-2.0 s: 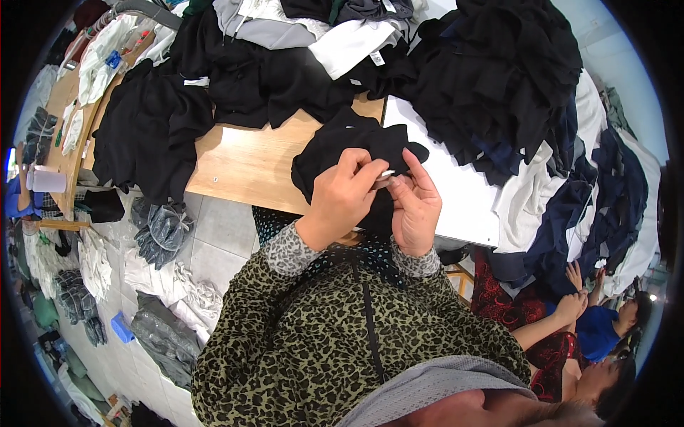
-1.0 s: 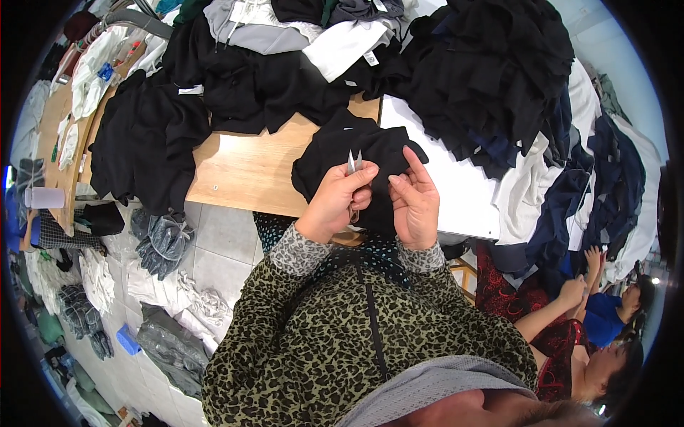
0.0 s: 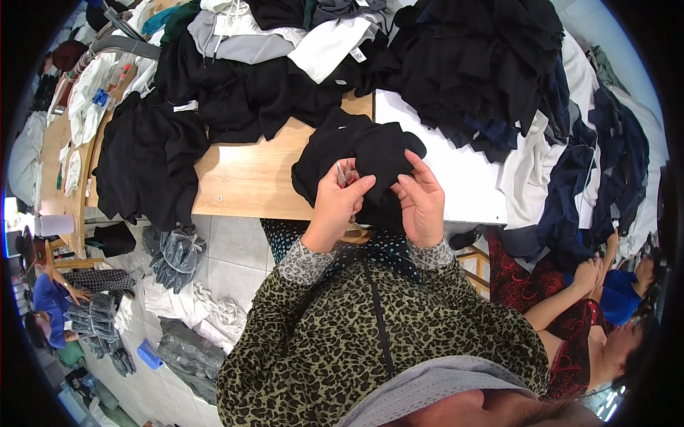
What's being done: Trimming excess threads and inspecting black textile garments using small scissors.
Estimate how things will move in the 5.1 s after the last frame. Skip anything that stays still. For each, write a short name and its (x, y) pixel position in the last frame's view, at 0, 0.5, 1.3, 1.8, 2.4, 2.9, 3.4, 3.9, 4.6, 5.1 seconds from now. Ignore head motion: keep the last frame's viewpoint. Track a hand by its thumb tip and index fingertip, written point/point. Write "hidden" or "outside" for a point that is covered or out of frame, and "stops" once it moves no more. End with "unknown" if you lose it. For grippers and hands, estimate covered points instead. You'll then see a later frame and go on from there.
black garment with small white logo: (363, 158) (363, 162) (359, 162) (360, 157) (360, 162) (358, 160) (363, 162) (360, 161) (352, 151) (349, 148)
small thread snips with red handle: (343, 179) (338, 184) (359, 197) (349, 195) (337, 193) (349, 184) (344, 182) (350, 182) (353, 168) (350, 164)
left hand: (371, 176)/(362, 164) (361, 185)/(346, 169) (371, 191)/(362, 179) (380, 188)/(376, 175) (361, 181)/(351, 177) (368, 184)/(370, 180) (360, 175)/(363, 178) (371, 174)/(372, 180) (375, 168)/(377, 167) (372, 169)/(372, 169)
right hand: (400, 179)/(407, 150) (400, 182)/(413, 153) (401, 187)/(415, 156) (395, 186)/(418, 151) (395, 185)/(415, 152) (407, 170)/(410, 165) (425, 150)/(413, 160) (397, 174)/(393, 153) (387, 181)/(380, 174) (381, 184)/(382, 177)

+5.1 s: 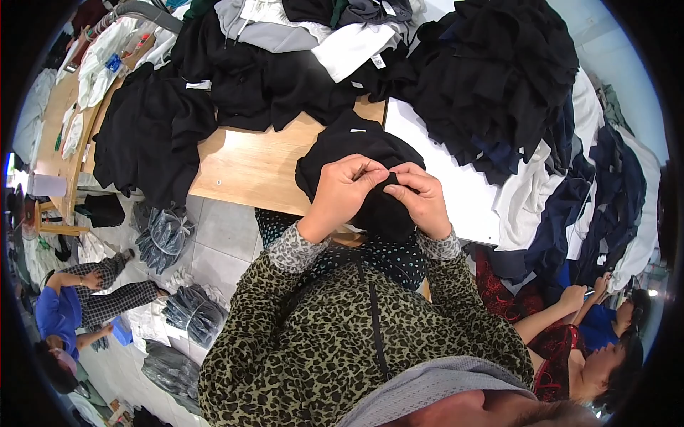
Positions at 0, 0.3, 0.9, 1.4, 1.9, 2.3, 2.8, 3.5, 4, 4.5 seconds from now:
small thread snips with red handle: (360, 165) (359, 162) (367, 170) (355, 183) (367, 192) (368, 193) (368, 197) stops
left hand: (382, 173)/(381, 173) (382, 166)/(380, 172) (380, 174)/(368, 174) (360, 203)/(364, 168) (370, 208)/(367, 181) (373, 210)/(368, 183) (371, 213)/(369, 188) (373, 214)/(372, 189) (372, 214)/(373, 188) (375, 216)/(376, 193)
right hand: (387, 189)/(389, 183) (389, 176)/(392, 168) (378, 185)/(374, 178) (388, 178)/(386, 179) (388, 180)/(386, 181) (388, 181)/(386, 182) (386, 187)/(385, 186) (388, 189)/(385, 187) stops

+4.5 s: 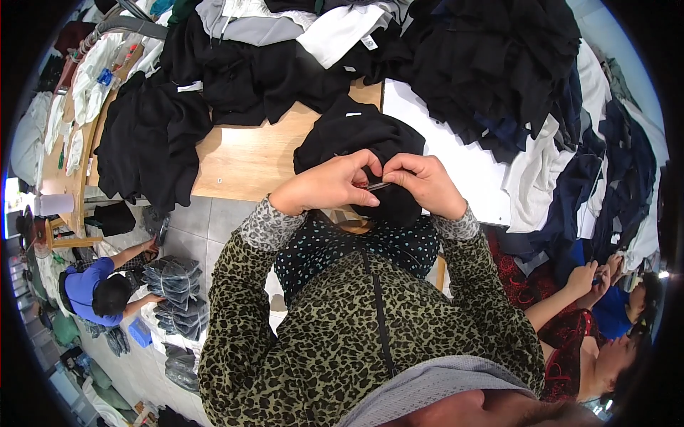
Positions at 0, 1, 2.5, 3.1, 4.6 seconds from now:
black garment with small white logo: (361, 143) (368, 145) (382, 164) (360, 157) (366, 151)
small thread snips with red handle: (373, 187) (357, 174) hidden (279, 166) (334, 202)
left hand: (376, 203)/(377, 179) (372, 177)/(367, 165) (371, 127)/(364, 121) (289, 146)/(289, 140) (337, 174)/(337, 174)
right hand: (388, 176)/(387, 176) (410, 182)/(413, 157) (428, 150)/(418, 126) (483, 151)/(483, 147) (424, 148)/(404, 140)

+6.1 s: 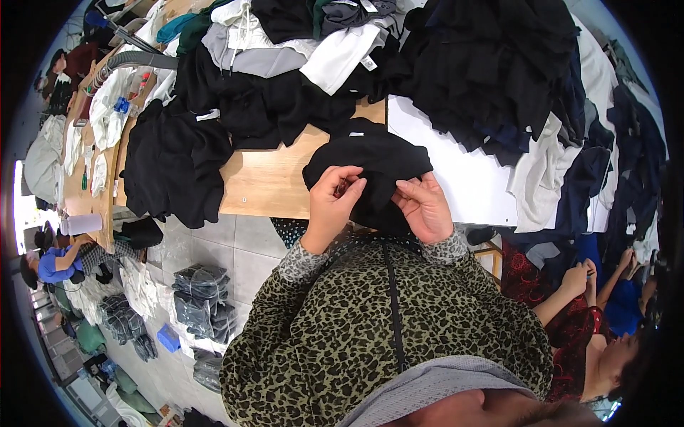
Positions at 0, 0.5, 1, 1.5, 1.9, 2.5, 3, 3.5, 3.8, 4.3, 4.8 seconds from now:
black garment with small white logo: (372, 169) (370, 164) (370, 161) (369, 162) (367, 160) (366, 158) (364, 161) (365, 162) (365, 162) (367, 161) (358, 162)
small thread snips with red handle: (342, 187) (355, 185) (354, 184) (351, 186) (355, 187) (355, 182) (353, 186) (351, 184) (349, 183) (345, 179) (358, 191)
left hand: (360, 180)/(358, 174) (380, 189)/(379, 175) (377, 188)/(376, 174) (375, 186)/(374, 178) (375, 184)/(371, 177) (375, 181)/(376, 170) (376, 184)/(375, 174) (375, 184)/(376, 178) (374, 184)/(376, 178) (369, 178)/(370, 177) (365, 200)/(356, 171)
right hand: (403, 180)/(408, 162) (396, 181)/(403, 154) (394, 181)/(401, 157) (390, 183)/(397, 155) (388, 183)/(398, 153) (390, 182)/(400, 154) (390, 174)/(400, 146) (389, 181)/(401, 148) (392, 185)/(402, 151) (393, 182)/(399, 156) (385, 174)/(391, 150)

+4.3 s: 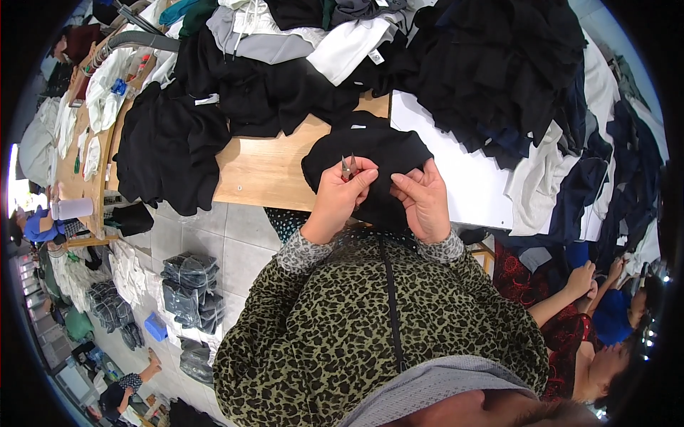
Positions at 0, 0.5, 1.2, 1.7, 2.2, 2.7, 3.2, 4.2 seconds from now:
small thread snips with red handle: (348, 171) (361, 183) (361, 179) (358, 182) (358, 184) (343, 165) (345, 172) (357, 195)
left hand: (373, 170)/(374, 170) (368, 193)/(361, 162) (373, 186)/(357, 166) (370, 189)/(353, 169) (379, 182)/(373, 167) (363, 162)/(366, 165) (371, 179)/(371, 172) (368, 203)/(353, 183)
right hand: (398, 176)/(405, 151) (391, 168)/(397, 144) (387, 170)/(392, 147) (389, 172)/(399, 145) (385, 181)/(394, 149) (382, 185)/(393, 147) (390, 173)/(396, 142) (390, 184)/(393, 155)

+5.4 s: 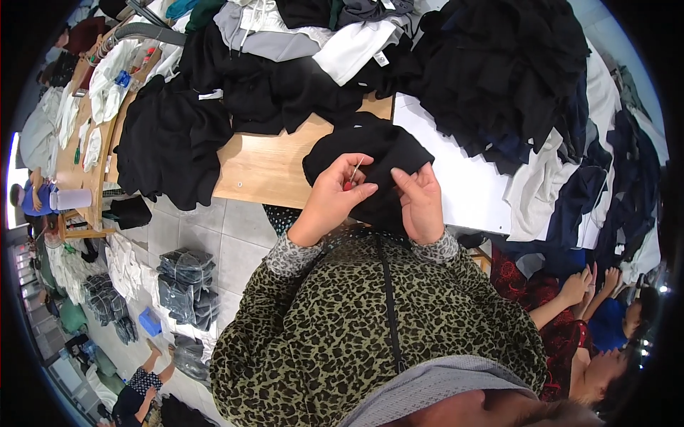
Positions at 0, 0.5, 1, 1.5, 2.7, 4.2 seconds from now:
black garment with small white logo: (372, 152) (374, 156) (374, 159) (381, 162) (384, 174) (376, 171)
small thread snips with red handle: (352, 177) (344, 179) (380, 191) (371, 197) (326, 162) (308, 167)
left hand: (375, 187)/(369, 162) (371, 188)/(367, 164) (385, 192)/(378, 178) (372, 187)/(380, 178) (348, 157)/(357, 156) (317, 164)/(306, 161)
right hand: (397, 169)/(404, 144) (412, 162)/(411, 143) (417, 158)/(423, 145) (447, 166)/(473, 148) (482, 144)/(467, 147) (488, 141)/(502, 134)

